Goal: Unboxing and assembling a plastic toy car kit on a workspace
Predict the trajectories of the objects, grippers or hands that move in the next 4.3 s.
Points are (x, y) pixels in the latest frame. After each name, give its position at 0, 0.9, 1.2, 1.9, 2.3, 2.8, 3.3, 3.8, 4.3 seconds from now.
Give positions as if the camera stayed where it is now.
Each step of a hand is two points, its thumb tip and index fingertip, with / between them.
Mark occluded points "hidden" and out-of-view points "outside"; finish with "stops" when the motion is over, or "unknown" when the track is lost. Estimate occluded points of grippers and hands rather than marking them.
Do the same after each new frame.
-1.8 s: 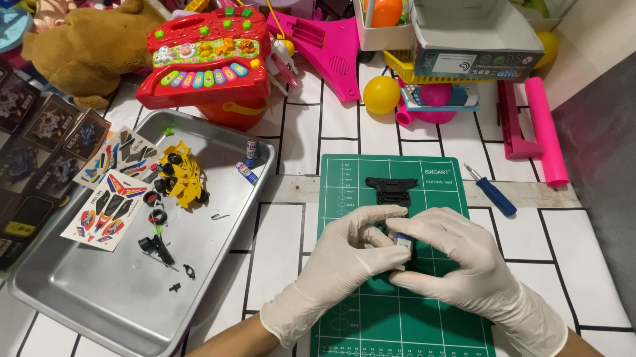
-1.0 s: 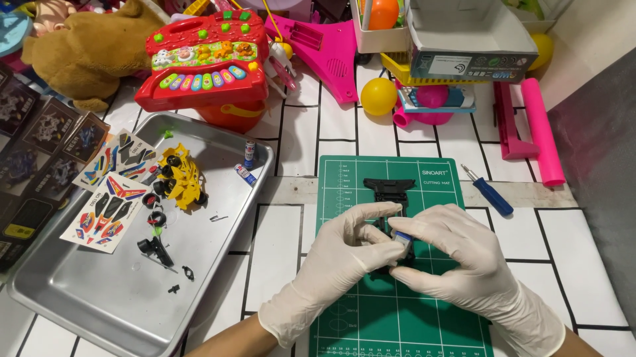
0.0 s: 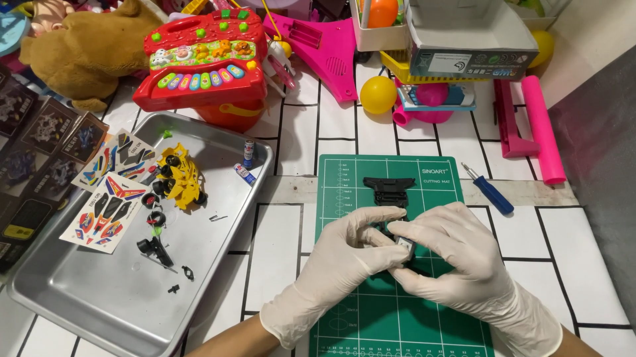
left hand: (406, 252)/(403, 213) (407, 261)/(406, 219) (405, 255)/(404, 215) (405, 254)/(403, 213) (403, 252)/(402, 213) (404, 253)/(402, 213) (405, 256)/(402, 215) (402, 251)/(402, 213) (391, 231)/(399, 210)
right hand: (392, 256)/(395, 227) (387, 259)/(395, 232) (379, 271)/(395, 223) (383, 264)/(395, 223) (381, 264)/(395, 220) (381, 273)/(398, 223) (382, 263)/(396, 228) (381, 269)/(396, 223) (388, 257)/(398, 218)

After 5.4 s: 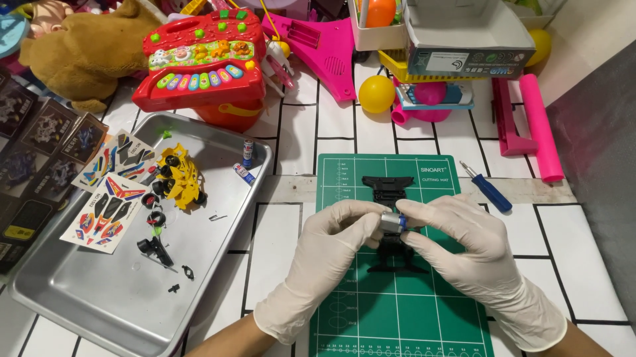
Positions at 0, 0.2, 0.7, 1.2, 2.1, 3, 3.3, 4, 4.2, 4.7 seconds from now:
small silver motor with blue end cap: (393, 223) (380, 212) hidden hidden (353, 237) (353, 237) (353, 237) hidden hidden hidden
thin bent metal strip: (218, 217) (218, 217) (218, 217) (218, 217) hidden hidden hidden (406, 219) stops
left hand: (377, 217)/(386, 213) (365, 207)/(370, 201) (363, 220)/(354, 218) (357, 220)/(347, 236) (273, 203)/(276, 199) (219, 215)/(219, 220) (288, 199)/(306, 173) (389, 212)/(407, 182) (389, 212)/(400, 178) (399, 218)/(403, 200)
right hand: (401, 234)/(404, 205) (405, 229)/(408, 204) (419, 211)/(418, 190) (422, 209)/(417, 190) (425, 205)/(421, 186) (425, 206)/(420, 191) (423, 206)/(419, 190) (413, 216)/(403, 208) (412, 216)/(403, 214) (411, 219)/(411, 216)

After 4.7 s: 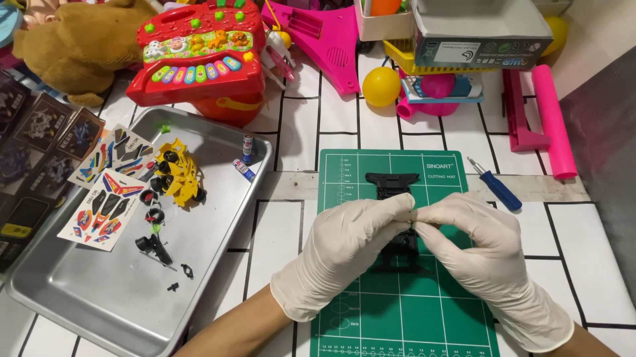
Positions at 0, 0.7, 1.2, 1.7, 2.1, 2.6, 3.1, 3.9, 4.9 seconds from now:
left hand: (403, 219)/(407, 200) (402, 224)/(409, 202) (398, 223)/(407, 202) (383, 206)/(411, 185) (378, 202)/(377, 177) (388, 218)/(379, 180) (390, 222)/(385, 187) (390, 224)/(384, 193) (389, 222)/(385, 192)
right hand: (415, 219)/(415, 217) (419, 222)/(420, 210) (418, 221)/(419, 212) (416, 215)/(415, 204) (405, 190)/(397, 188) (398, 190)/(390, 192) (401, 192)/(391, 193) (400, 191)/(390, 185) (402, 188)/(392, 180)

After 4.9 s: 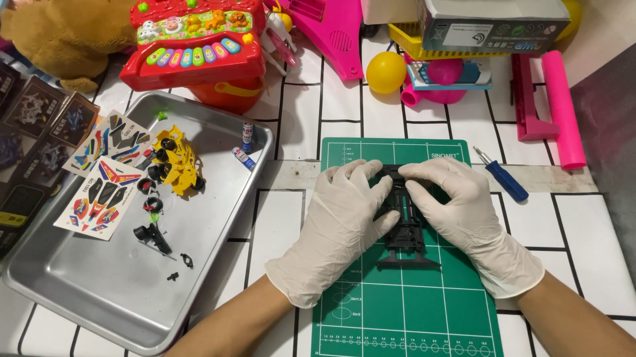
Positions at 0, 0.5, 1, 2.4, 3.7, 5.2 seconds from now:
yellow toy car body shell: (181, 160) (181, 160) (181, 160) (178, 149) (196, 145) (194, 147)
left hand: (393, 213)/(389, 183) (397, 211)/(390, 179) (380, 186)/(378, 173) (187, 194)/(208, 180) (172, 165)/(182, 147) (246, 196)/(233, 196)
right hand: (407, 179)/(397, 170) (413, 176)/(401, 169) (432, 177)/(425, 167) (441, 180)/(433, 176) (441, 180)/(433, 176) (432, 191)/(430, 189)

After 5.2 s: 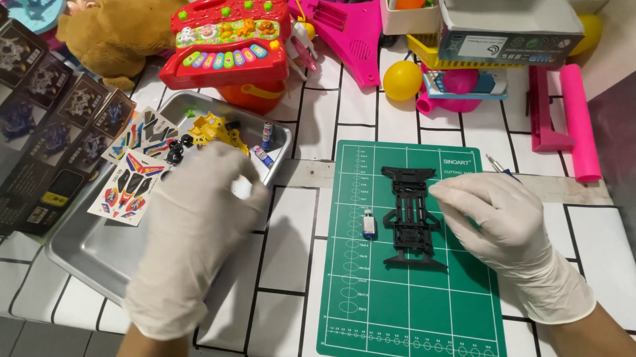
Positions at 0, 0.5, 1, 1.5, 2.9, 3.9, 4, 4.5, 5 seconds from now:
left hand: (263, 189)/(250, 188) (392, 227)/(393, 232) (390, 227)/(401, 235) (400, 276)/(396, 213) (394, 270)/(397, 220) (393, 267)/(403, 222) (393, 267)/(423, 215) (393, 265)/(394, 226) (395, 267)/(384, 232)
right hand: (439, 193)/(436, 190) (413, 238)/(411, 230) (412, 238)/(411, 235) (420, 232)/(418, 221) (414, 228)/(405, 215) (407, 238)/(401, 212) (410, 233)/(403, 205) (411, 235)/(399, 206) (419, 225)/(410, 197)

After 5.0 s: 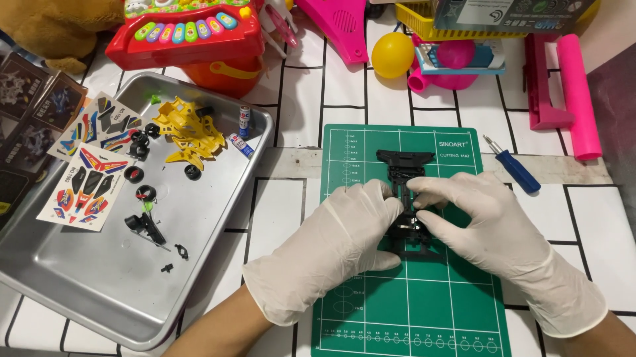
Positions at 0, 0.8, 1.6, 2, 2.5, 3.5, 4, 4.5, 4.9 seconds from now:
left hand: (393, 261)/(381, 225) (393, 260)/(394, 216) (389, 257)/(379, 222) (391, 256)/(379, 224) (391, 257)/(377, 223) (390, 257)/(384, 219) (390, 257)/(381, 221) stops
right hand: (419, 216)/(409, 186) (415, 224)/(401, 205) (439, 210)/(424, 197) (425, 224)/(406, 219) (428, 218)/(409, 211) (446, 209)/(421, 196) (439, 212)/(417, 202) stops

